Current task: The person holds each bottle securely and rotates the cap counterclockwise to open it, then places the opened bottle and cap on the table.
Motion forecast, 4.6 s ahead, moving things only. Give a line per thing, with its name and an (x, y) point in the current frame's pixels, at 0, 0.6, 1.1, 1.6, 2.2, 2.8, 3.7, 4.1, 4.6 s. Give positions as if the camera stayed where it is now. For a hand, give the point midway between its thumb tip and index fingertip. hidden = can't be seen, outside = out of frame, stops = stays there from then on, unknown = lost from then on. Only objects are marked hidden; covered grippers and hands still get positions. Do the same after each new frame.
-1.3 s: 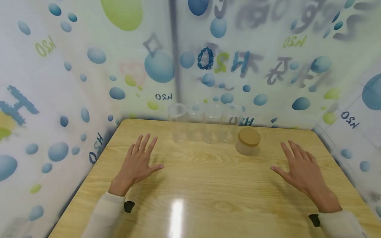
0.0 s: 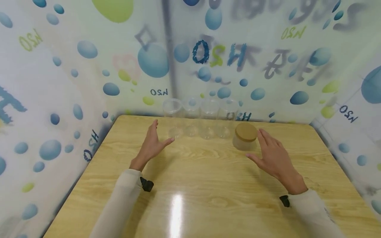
tall clear plastic jar: (174, 120) (174, 120) (174, 120) (175, 122) (192, 133) (202, 141) (209, 142) stops
translucent plastic screw lid: (172, 106) (172, 106) (172, 106) (173, 107) (193, 117) (207, 128) (215, 128) stops
left hand: (161, 128) (166, 116) (169, 114) (173, 117) (189, 126) (201, 135) (209, 137) (212, 136) (212, 137)
right hand: (250, 144) (239, 143) (232, 142) (229, 142) (220, 138) (212, 132) (209, 128) stops

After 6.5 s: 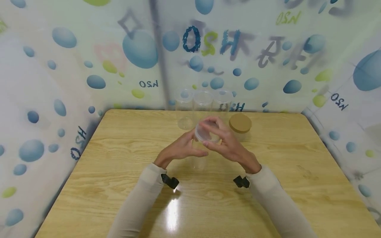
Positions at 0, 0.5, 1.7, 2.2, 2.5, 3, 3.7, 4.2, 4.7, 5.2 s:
tall clear plastic jar: (203, 147) (204, 141) (203, 146) (203, 153) (203, 148) (196, 137) (198, 138) (198, 141) (198, 142) (200, 145)
translucent plastic screw lid: (208, 132) (210, 127) (209, 132) (209, 138) (209, 134) (202, 122) (205, 124) (203, 126) (203, 128) (205, 131)
left hand: (206, 138) (207, 135) (207, 140) (208, 147) (207, 141) (199, 130) (200, 131) (200, 133) (202, 136) (204, 137)
right hand: (198, 132) (205, 122) (199, 132) (199, 140) (198, 133) (205, 122) (201, 124) (201, 126) (202, 128) (203, 130)

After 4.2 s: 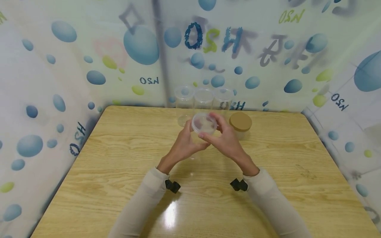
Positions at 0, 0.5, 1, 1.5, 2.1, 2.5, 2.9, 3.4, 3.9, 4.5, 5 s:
tall clear plastic jar: (199, 139) (199, 140) (201, 143) (201, 139) (202, 139) (202, 139) (204, 139) (205, 142) (204, 145) (207, 146) (205, 140)
translucent plastic screw lid: (204, 124) (204, 127) (206, 129) (206, 125) (208, 125) (209, 126) (211, 127) (211, 131) (211, 135) (213, 134) (211, 127)
left hand: (201, 131) (203, 134) (205, 135) (203, 132) (204, 131) (204, 131) (207, 133) (207, 137) (208, 140) (211, 141) (206, 133)
right hand: (202, 124) (203, 126) (204, 128) (207, 124) (204, 125) (205, 125) (207, 126) (207, 130) (205, 135) (209, 133) (211, 126)

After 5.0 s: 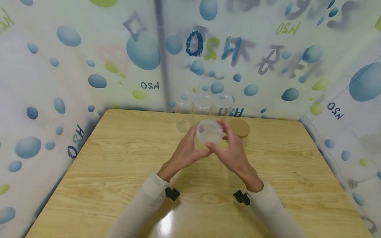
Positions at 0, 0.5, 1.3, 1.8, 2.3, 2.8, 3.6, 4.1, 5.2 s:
tall clear plastic jar: (204, 144) (203, 142) (203, 143) (203, 144) (204, 146) (203, 149) (204, 152) (203, 145) (203, 143)

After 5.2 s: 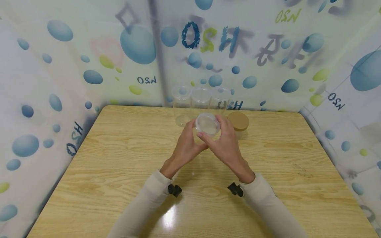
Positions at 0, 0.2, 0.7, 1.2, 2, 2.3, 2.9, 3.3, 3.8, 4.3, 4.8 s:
tall clear plastic jar: (201, 138) (201, 138) (202, 138) (202, 139) (203, 138) (202, 138) (200, 139) (193, 138) (174, 132) (157, 132) (148, 130)
translucent plastic screw lid: (208, 124) (208, 124) (208, 125) (208, 126) (211, 125) (211, 126) (214, 125) (224, 125) (235, 128) (243, 131) (248, 138)
left hand: (202, 131) (201, 132) (202, 132) (203, 133) (203, 132) (203, 132) (202, 133) (192, 130) (172, 126) (156, 124) (146, 123)
right hand: (203, 125) (203, 125) (204, 125) (204, 126) (207, 124) (204, 127) (208, 124) (217, 122) (229, 126) (239, 130) (244, 139)

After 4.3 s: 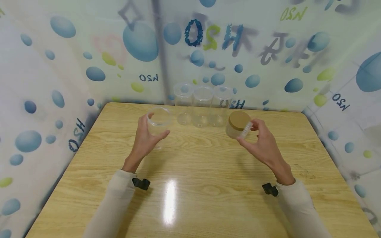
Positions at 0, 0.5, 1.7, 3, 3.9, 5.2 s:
tall clear plastic jar: (158, 130) (150, 129) (144, 128) stops
translucent plastic screw lid: (245, 131) (250, 138) (253, 153) stops
left hand: (157, 123) (148, 121) (141, 120) (140, 120) (125, 108) (176, 105)
right hand: (241, 130) (246, 138) (250, 151) (249, 155) stops

